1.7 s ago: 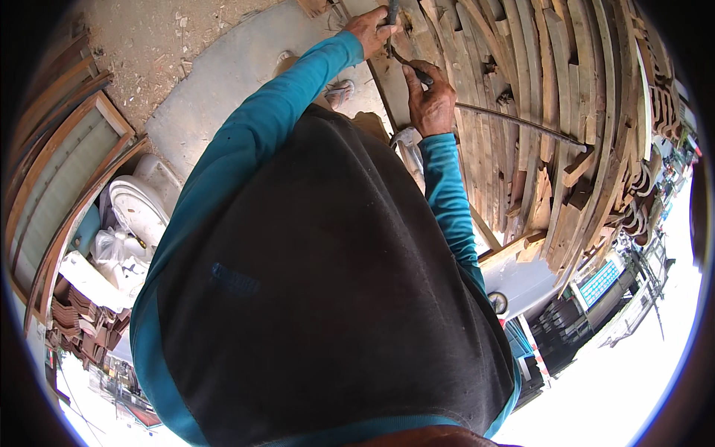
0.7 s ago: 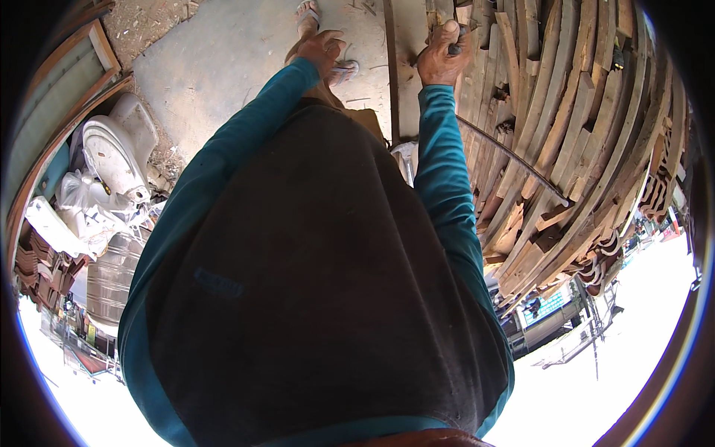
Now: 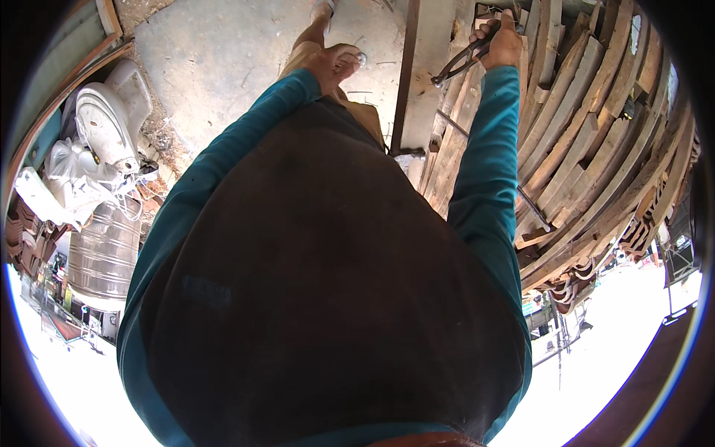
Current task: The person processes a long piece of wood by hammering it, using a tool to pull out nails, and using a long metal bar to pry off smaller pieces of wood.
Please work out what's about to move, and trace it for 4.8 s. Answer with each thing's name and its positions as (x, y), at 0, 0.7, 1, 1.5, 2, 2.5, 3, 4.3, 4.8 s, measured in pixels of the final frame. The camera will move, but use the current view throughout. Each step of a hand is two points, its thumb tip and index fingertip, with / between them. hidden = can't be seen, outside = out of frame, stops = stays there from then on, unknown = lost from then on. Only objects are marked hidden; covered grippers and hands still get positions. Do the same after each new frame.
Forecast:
metal pincers: (464, 57) (451, 123) (451, 100) (444, 86) (451, 47) (433, 91) (416, 114) (450, 46) (458, 35)
left hand: (354, 68)/(358, 54) (376, 123)/(373, 123) (363, 102)/(365, 89) (349, 83)/(347, 73) (329, 62)/(329, 53) (380, 105)/(383, 92) (349, 97)/(348, 91) (194, 43)/(197, 50) (174, 28)/(168, 33)
right hand: (505, 14)/(489, 25) (491, 138)/(484, 111) (469, 114)/(488, 87) (456, 92)/(464, 67) (478, 4)/(468, 18) (504, 84)/(474, 81) (465, 125)/(440, 100) (456, 37)/(456, 43) (460, 17)/(459, 24)

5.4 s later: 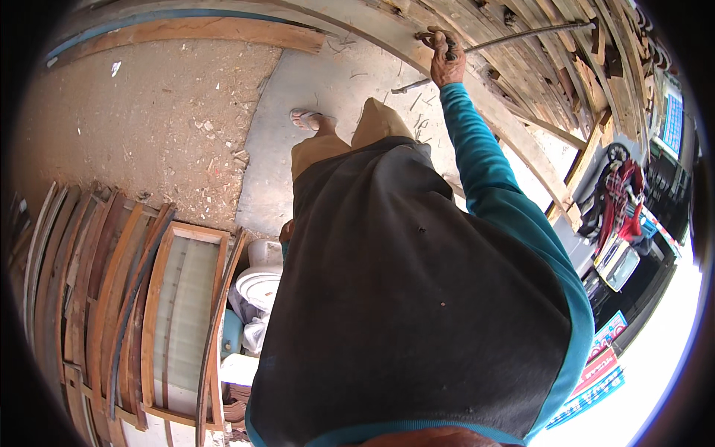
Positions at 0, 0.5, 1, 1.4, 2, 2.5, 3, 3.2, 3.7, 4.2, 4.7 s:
metal pincers: (438, 41) (424, 67) (468, 102) (473, 79) (476, 75) (479, 66) (498, 85) (486, 80) (465, 72) (442, 69) (389, 55)
claw hammer: (413, 102) (413, 102) (413, 102) (413, 102) (413, 102) (413, 102) (411, 96) (406, 98) (425, 185) (529, 224) (584, 89)
left hand: (295, 219)/(289, 215) (316, 120)/(317, 123) (459, 76)/(456, 75) (468, 84)/(470, 70) (465, 81)/(472, 65) (476, 77)/(482, 58) (470, 69)/(490, 68) (478, 69)/(492, 60) (460, 71)/(468, 66) (439, 75)/(430, 66) (393, 60)/(384, 64)
right hand: (434, 33)/(431, 32) (422, 66)/(416, 61) (477, 150)/(489, 129) (417, 177)/(420, 177) (422, 180)/(419, 182) (411, 138)/(405, 140) (400, 89)/(398, 95) (400, 96)/(395, 100) (423, 172)/(413, 176) (527, 217)/(527, 211) (576, 98)/(582, 91)

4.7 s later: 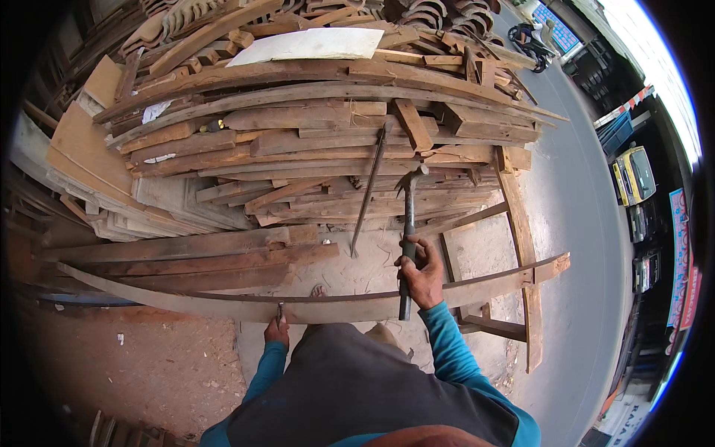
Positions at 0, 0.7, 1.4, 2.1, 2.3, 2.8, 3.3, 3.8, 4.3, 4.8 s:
metal pincers: (280, 314) (327, 291) (487, 339) (450, 323) (448, 325) (445, 327) (419, 335) (500, 311) (521, 302) (512, 303)
claw hammer: (409, 237) (422, 70) stops
long wooden plank: (330, 308) (330, 308) (418, 276) (414, 277) (415, 277) (426, 287) (430, 286) (420, 285) (401, 283) (390, 283)
left hand: (284, 318)/(283, 320) (318, 276)/(318, 274) (432, 303)/(439, 269) (425, 300)/(435, 267) (426, 301)/(436, 268) (432, 305)/(447, 274) (433, 303)/(447, 273) (428, 303)/(442, 274) (422, 304)/(429, 274) (413, 303)/(419, 273)
right hand: (407, 259)/(412, 237) (349, 259)/(357, 232) (472, 346)/(468, 345) (440, 334)/(434, 323) (439, 330)/(432, 325) (436, 323)/(426, 335) (409, 333)/(404, 327) (490, 317)/(489, 307) (517, 310)/(512, 301) (501, 300)/(493, 306)

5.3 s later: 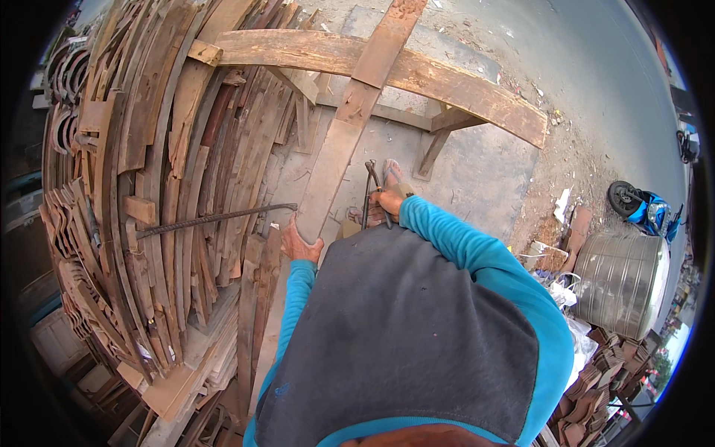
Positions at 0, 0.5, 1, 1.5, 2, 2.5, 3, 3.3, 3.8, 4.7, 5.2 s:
metal pincers: (373, 192) (347, 203) (296, 301) (245, 315) (177, 317) (145, 288) (137, 297) stops
long rebar crowbar: (217, 218) (217, 218) (217, 218) (217, 218) (217, 218) (217, 218) (217, 218) (217, 218) (217, 218) (223, 258) (180, 346)
long wooden plank: (308, 226) (296, 285) stops
left hand: (319, 239)/(293, 214) (322, 234)/(298, 219) (299, 278)/(298, 270) (249, 292)/(246, 287) (188, 302)/(190, 297) (145, 278)/(151, 279) (150, 285)/(148, 289) (172, 259)/(168, 258) (179, 211)/(182, 210) (204, 258)/(215, 263) (156, 361)/(172, 359)
right hand: (370, 196)/(368, 197) (356, 210)/(363, 204) (556, 408)/(490, 434) outside outside outside outside (156, 443)/(153, 441) (231, 304)/(243, 294) (267, 299)/(280, 282) (241, 289)/(223, 272)

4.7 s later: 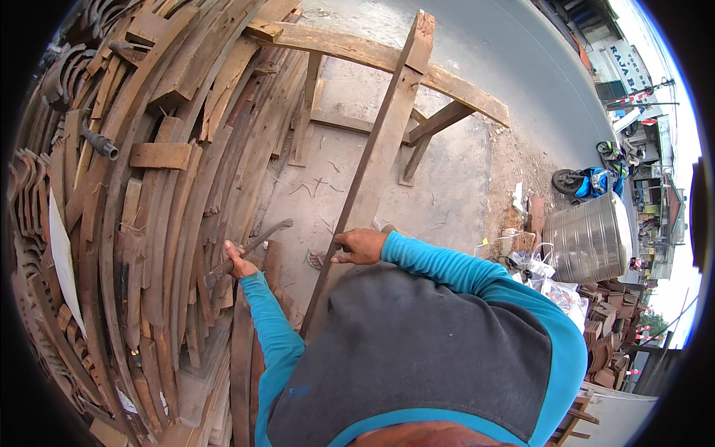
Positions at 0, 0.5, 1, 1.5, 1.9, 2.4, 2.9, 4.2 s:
long rebar crowbar: (244, 250) (238, 334) (282, 353) (303, 377) (307, 382) (284, 383) (362, 223) (465, 107)
short wooden block: (160, 155) (160, 155) (160, 155) (160, 155) (160, 154) (328, 127) (407, 127) (397, 106)
left hand: (226, 244)/(237, 252) (196, 364)/(228, 357) (292, 333)/(286, 319) (282, 398)/(300, 386) (288, 402)/(304, 392) (257, 401)/(278, 389) (289, 408)/(334, 356) (553, 140)/(494, 136)
right hand: (333, 263)/(339, 247) (284, 272)/(263, 249) (298, 292)/(271, 282) (186, 169)/(175, 133) (182, 165)/(181, 139) (337, 127)/(320, 134) (418, 150)/(420, 130) (413, 126)/(413, 105)

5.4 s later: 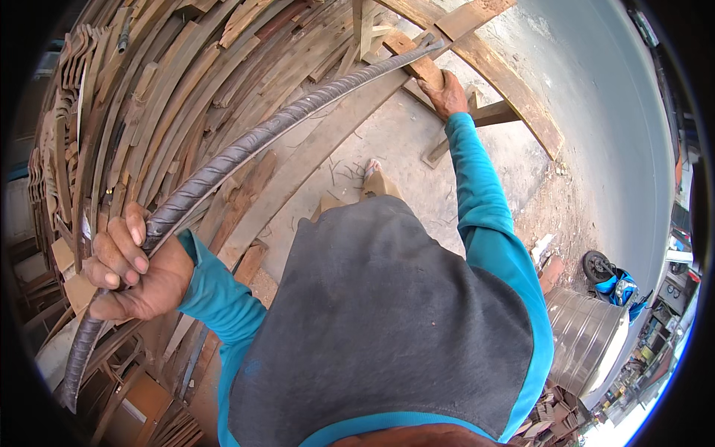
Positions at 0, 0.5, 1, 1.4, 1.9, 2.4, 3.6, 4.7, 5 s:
long rebar crowbar: (212, 173) (177, 191) (155, 260) (199, 253) (213, 261) (201, 255) (282, 211) (337, 123) (331, 116)
right hand: (419, 83)/(440, 73) (202, 293)/(156, 206) (152, 350)/(170, 291) (186, 343)/(187, 291) (209, 297)/(203, 277) (200, 286)/(199, 254) (252, 248)/(258, 228) (415, 88)/(430, 61) (414, 87)/(424, 59)

